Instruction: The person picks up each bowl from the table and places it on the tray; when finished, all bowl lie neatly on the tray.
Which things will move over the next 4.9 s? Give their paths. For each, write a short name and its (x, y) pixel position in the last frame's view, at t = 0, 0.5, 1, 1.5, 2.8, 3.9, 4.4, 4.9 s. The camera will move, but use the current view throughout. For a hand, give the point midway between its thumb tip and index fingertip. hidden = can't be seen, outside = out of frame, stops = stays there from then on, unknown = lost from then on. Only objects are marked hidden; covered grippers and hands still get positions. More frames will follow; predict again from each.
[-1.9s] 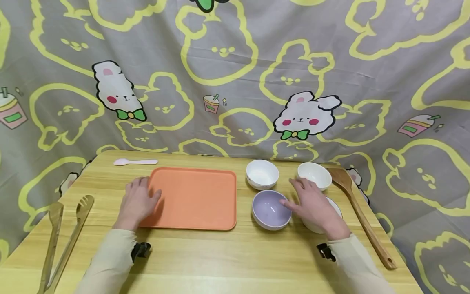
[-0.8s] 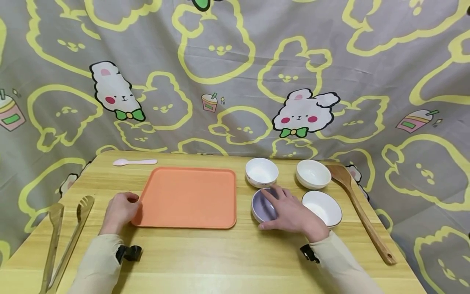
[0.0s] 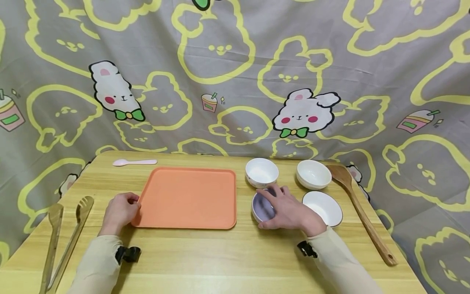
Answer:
purple bowl: (271, 207) (259, 201) (240, 191) (221, 185) (168, 175) (164, 173) stops
right hand: (258, 209) (247, 203) (228, 193) (209, 186) (155, 177) (150, 174) (160, 174) (173, 184)

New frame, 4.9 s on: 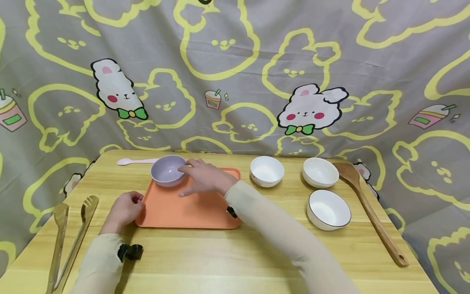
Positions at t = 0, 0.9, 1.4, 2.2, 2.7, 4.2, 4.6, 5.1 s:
right hand: (176, 183) (204, 192) (213, 200) (232, 209) (240, 211) (275, 215) (287, 214) (302, 215)

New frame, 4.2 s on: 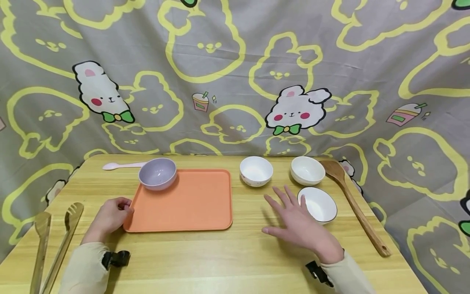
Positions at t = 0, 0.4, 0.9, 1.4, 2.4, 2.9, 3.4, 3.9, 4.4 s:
white bowl with dark rim: (317, 206) (317, 206) (317, 206) (317, 206) (315, 205) (312, 204) (297, 199) (273, 194) (255, 189)
right hand: (264, 214) (275, 213) (291, 212) (301, 207) (303, 202) (299, 202) (284, 200) (261, 196) (243, 193)

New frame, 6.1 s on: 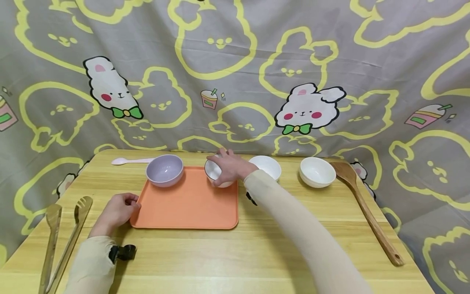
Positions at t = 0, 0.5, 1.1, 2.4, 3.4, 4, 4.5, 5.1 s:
right hand: (209, 172) (208, 174) (214, 169) (227, 192) (237, 205) (246, 211) (260, 211) (276, 211)

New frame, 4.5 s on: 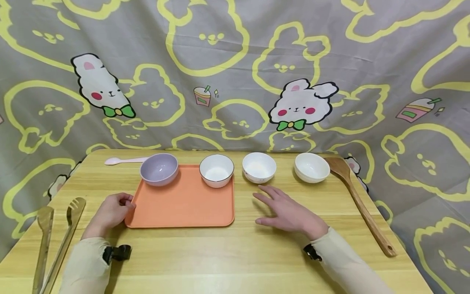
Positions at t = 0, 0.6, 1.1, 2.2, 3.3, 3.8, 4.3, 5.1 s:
cream white bowl: (311, 167) (311, 167) (311, 167) (311, 167) (311, 167) (311, 170) (311, 175) (306, 190)
right hand: (255, 208) (271, 207) (277, 204) (305, 182) (298, 164) (299, 163) (299, 171) (293, 191)

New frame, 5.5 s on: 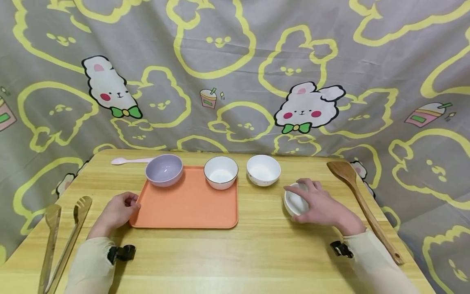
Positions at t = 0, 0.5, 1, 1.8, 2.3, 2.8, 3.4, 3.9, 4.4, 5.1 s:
cream white bowl: (303, 201) (292, 206) (272, 207) (248, 206) (227, 204) (203, 205) (177, 205) (160, 206) (155, 209) (155, 207)
right hand: (290, 204) (278, 213) (258, 215) (235, 216) (214, 217) (190, 218) (162, 216) (144, 217) (138, 220) (139, 216)

